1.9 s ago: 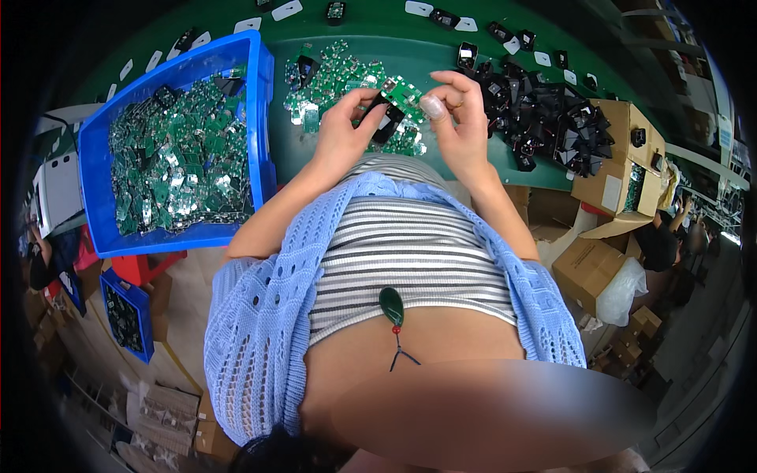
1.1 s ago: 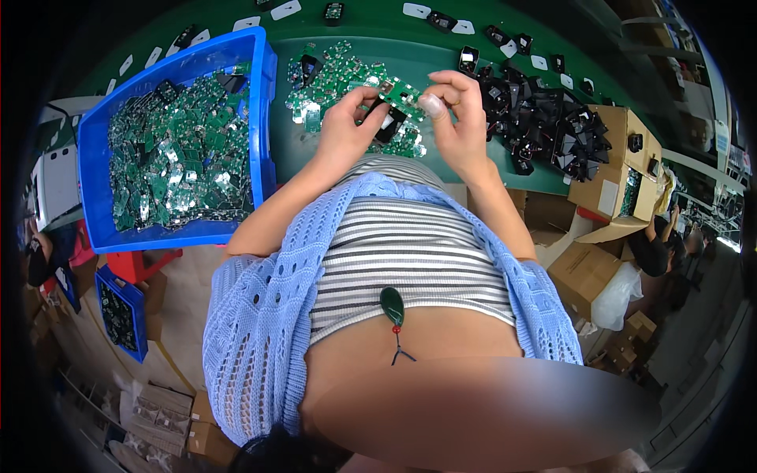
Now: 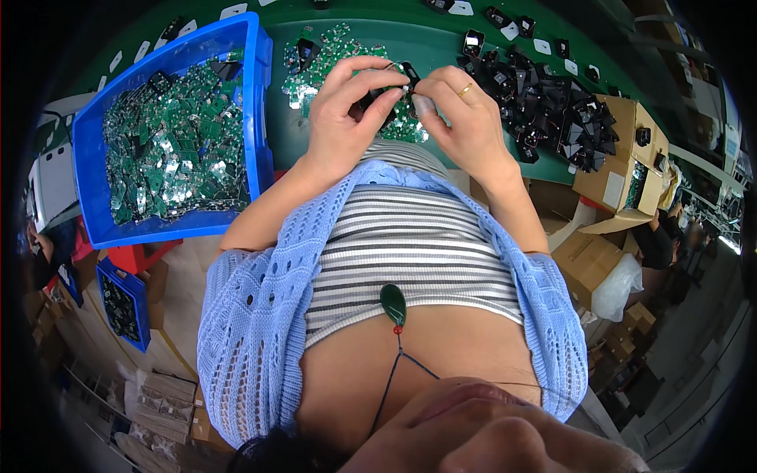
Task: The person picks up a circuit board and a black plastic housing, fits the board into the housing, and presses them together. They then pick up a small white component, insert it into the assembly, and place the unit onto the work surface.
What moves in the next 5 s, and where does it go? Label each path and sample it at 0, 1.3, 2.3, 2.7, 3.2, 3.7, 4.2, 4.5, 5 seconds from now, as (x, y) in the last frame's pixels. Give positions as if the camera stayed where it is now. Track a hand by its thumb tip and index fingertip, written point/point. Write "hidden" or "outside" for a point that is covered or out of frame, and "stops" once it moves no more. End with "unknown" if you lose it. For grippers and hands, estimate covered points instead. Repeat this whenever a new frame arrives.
black plastic housing: (383, 95) (376, 109) (375, 110) (367, 111) (379, 109) (382, 99) (392, 82) (402, 74) (390, 55)
green circuit board: (399, 85) (397, 98) (397, 98) (396, 107) (406, 101) (405, 98) (404, 90) (401, 76) (393, 55)
left hand: (394, 91)/(401, 78) (381, 113)/(391, 72) (382, 114)/(395, 75) (387, 113)/(390, 76) (392, 107)/(400, 67) (381, 99)/(380, 69) (394, 86)/(385, 67) (399, 91)/(385, 66) (391, 62)/(377, 48)
right hand: (421, 96)/(424, 88) (419, 120)/(415, 105) (419, 119)/(415, 106) (421, 119)/(414, 95) (407, 99)/(413, 82) (420, 101)/(433, 81) (408, 102)/(410, 89) (408, 81)/(413, 73) (398, 62)/(402, 52)

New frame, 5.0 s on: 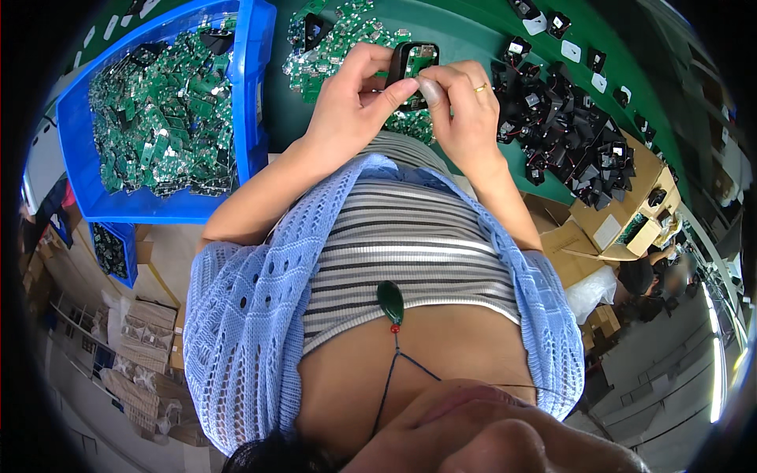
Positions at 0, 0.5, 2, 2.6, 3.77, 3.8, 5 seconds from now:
black plastic housing: (414, 73) outside hidden hidden hidden hidden hidden
green circuit board: (418, 74) (386, 1) hidden hidden hidden hidden hidden
black plastic housing: hidden hidden (418, 113) (394, 88) (410, 115) (408, 118) (397, 136)
green circuit board: hidden hidden (440, 115) (436, 88) (439, 136) (432, 142) (422, 123)
left hand: (413, 85)/(400, 60) outside (409, 110)/(414, 98) (392, 88)/(408, 80) (409, 109)/(408, 87) (411, 111)/(410, 89) (422, 131)/(423, 114)
right hand: (422, 82)/(430, 74) outside (448, 111)/(446, 101) (446, 112)/(443, 94) (463, 146)/(504, 122) (455, 152)/(500, 129) (430, 140)/(429, 128)

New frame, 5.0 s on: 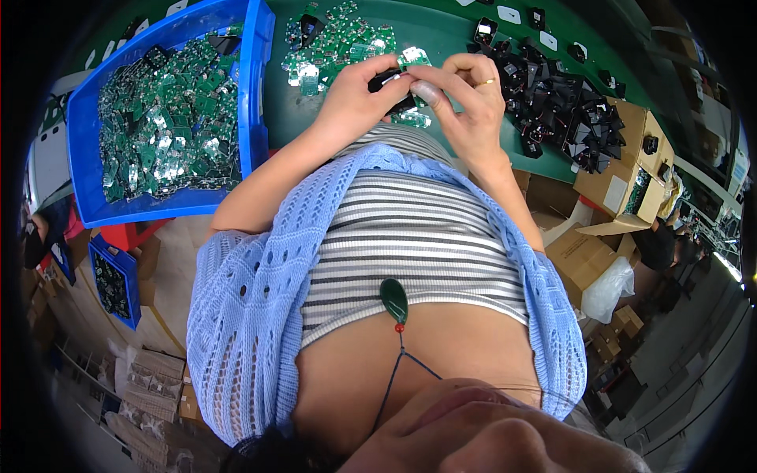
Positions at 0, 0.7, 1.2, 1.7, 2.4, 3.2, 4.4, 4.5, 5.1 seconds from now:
black plastic housing: (392, 90) (395, 88) (388, 95) (388, 88) (385, 92) (384, 89) (407, 80) (414, 75) (401, 55)
green circuit board: (413, 71) (416, 77) (418, 89) (413, 84) (411, 76) (416, 77) (421, 76) (416, 75) (403, 55)
left hand: (414, 78)/(413, 71) (412, 84)/(423, 72) (414, 86)/(416, 78) (404, 91)/(403, 55) (399, 87)/(406, 56) (402, 86)/(407, 50) (409, 80)/(403, 69) (410, 80)/(401, 66) (403, 63)/(388, 51)
right hand: (423, 84)/(420, 68) (428, 92)/(432, 86) (426, 95)/(435, 82) (433, 105)/(441, 95) (425, 95)/(428, 84) (418, 90)/(426, 65) (430, 83)/(435, 74) (428, 80)/(437, 74) (409, 67)/(420, 56)

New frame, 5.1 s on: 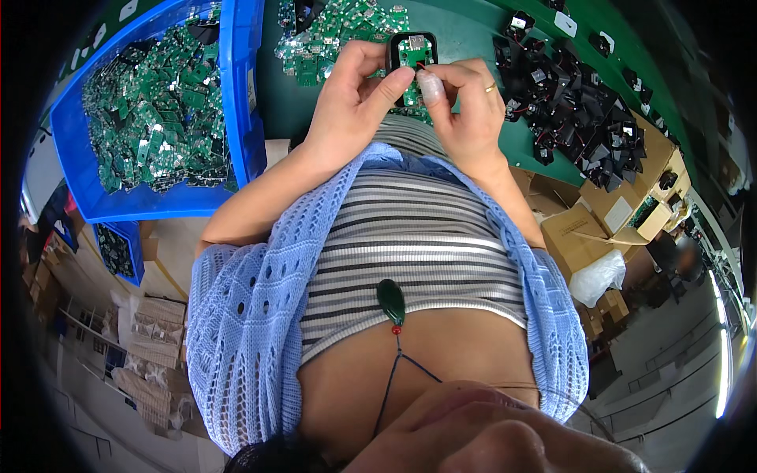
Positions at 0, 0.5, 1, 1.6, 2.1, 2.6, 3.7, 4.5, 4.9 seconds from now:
black plastic housing: (412, 66) (409, 61) outside hidden hidden hidden hidden hidden hidden
green circuit board: (414, 66) (409, 61) outside hidden hidden hidden hidden hidden hidden
black plastic housing: hidden hidden hidden (400, 32) (354, 75) (387, 87) (411, 113) (399, 117) (408, 106)
green circuit board: hidden hidden hidden hidden (427, 59) (441, 97) (434, 118) (426, 116) (429, 108)
left hand: (413, 79)/(396, 57) (404, 62)/(395, 53) outside (393, 41)/(390, 38) (354, 66)/(369, 67) (388, 77)/(404, 73) (428, 112)/(434, 89) (424, 110)/(432, 84) (415, 108)/(432, 96)
right hand: (421, 80)/(435, 72) (422, 76)/(431, 61) outside (432, 24)/(425, 10) (438, 71)/(440, 53) (457, 100)/(467, 69) (439, 132)/(447, 113) (448, 136)/(455, 106) (444, 127)/(450, 118)

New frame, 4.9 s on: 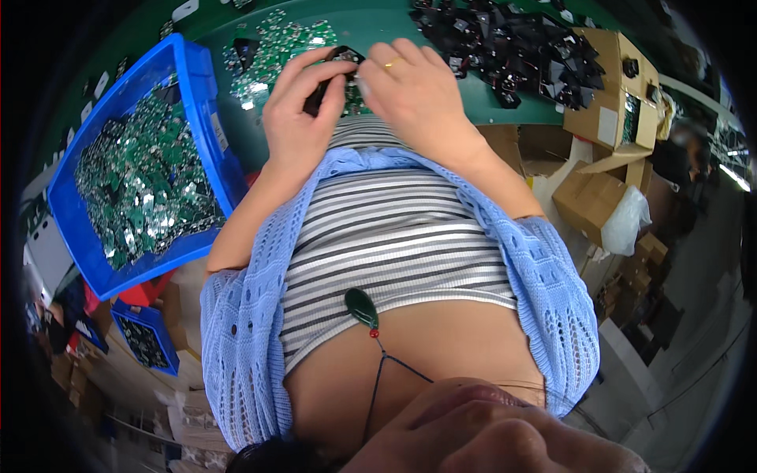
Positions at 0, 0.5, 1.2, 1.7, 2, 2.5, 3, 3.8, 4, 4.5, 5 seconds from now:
black plastic housing: (332, 78) (328, 75) (336, 77) (324, 77) (315, 79) (310, 77) (304, 74) (298, 84) (301, 81) (307, 82) (318, 72)
green circuit board: (351, 73) (348, 68) (353, 76) (345, 75) (337, 70) (325, 70) (331, 66) (325, 64) (329, 64) (341, 61) (345, 58)
left hand: (341, 78)/(348, 61) (345, 71)/(340, 63) (348, 74)/(346, 66) (333, 77)/(334, 64) (326, 78)/(331, 62) (326, 77)/(322, 67) (327, 79)/(305, 32) (315, 86)/(291, 34) (321, 83)/(301, 35) (329, 75)/(313, 41) (308, 66)/(319, 49)
right hand: (374, 85)/(373, 74) (365, 77)/(369, 65) (365, 73)/(366, 68) (362, 80)/(365, 70) (361, 82)/(358, 71) (340, 77)/(341, 67) (350, 79)/(354, 67) (359, 80)/(343, 64) (362, 82)/(345, 67) (343, 73)/(354, 46) (362, 57)/(379, 37)

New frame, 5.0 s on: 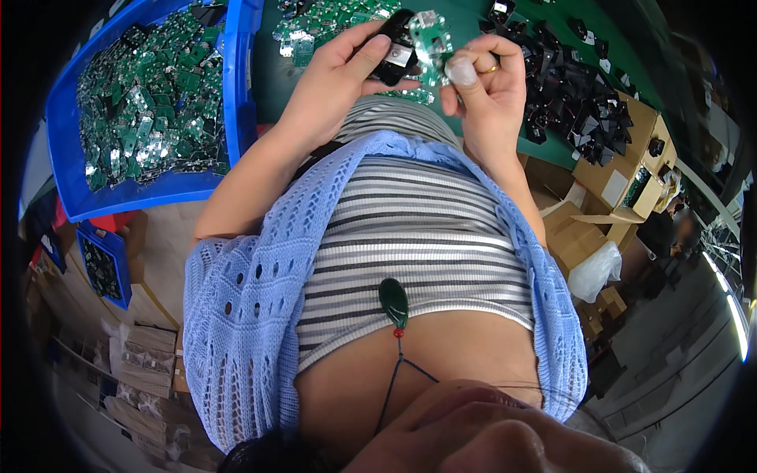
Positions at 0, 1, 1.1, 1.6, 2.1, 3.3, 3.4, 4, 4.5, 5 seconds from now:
black plastic housing: (395, 48) (418, 35) (407, 29) outside hidden hidden hidden hidden hidden hidden
green circuit board: (433, 47) (416, 35) (408, 31) outside hidden hidden hidden hidden hidden hidden
black plastic housing: hidden hidden hidden hidden hidden (326, 61) (326, 63) (395, 62) (402, 64) (409, 73)
green circuit board: hidden hidden hidden hidden hidden (361, 23) (366, 27) (430, 51) (431, 67) hidden
left hand: (392, 40)/(402, 24) (414, 43)/(401, 16) (406, 32)/(394, 8) outside outside (326, 51)/(331, 54) (326, 53)/(328, 55) (398, 54)/(400, 47) (402, 58)/(404, 44) (406, 66)/(409, 50)
right hand: (455, 56)/(473, 42) (421, 51)/(431, 40) (413, 42)/(422, 32) outside outside (362, 30)/(381, 12) (372, 35)/(384, 19) (441, 34)/(435, 30) (432, 48)/(426, 36) (434, 54)/(425, 47)

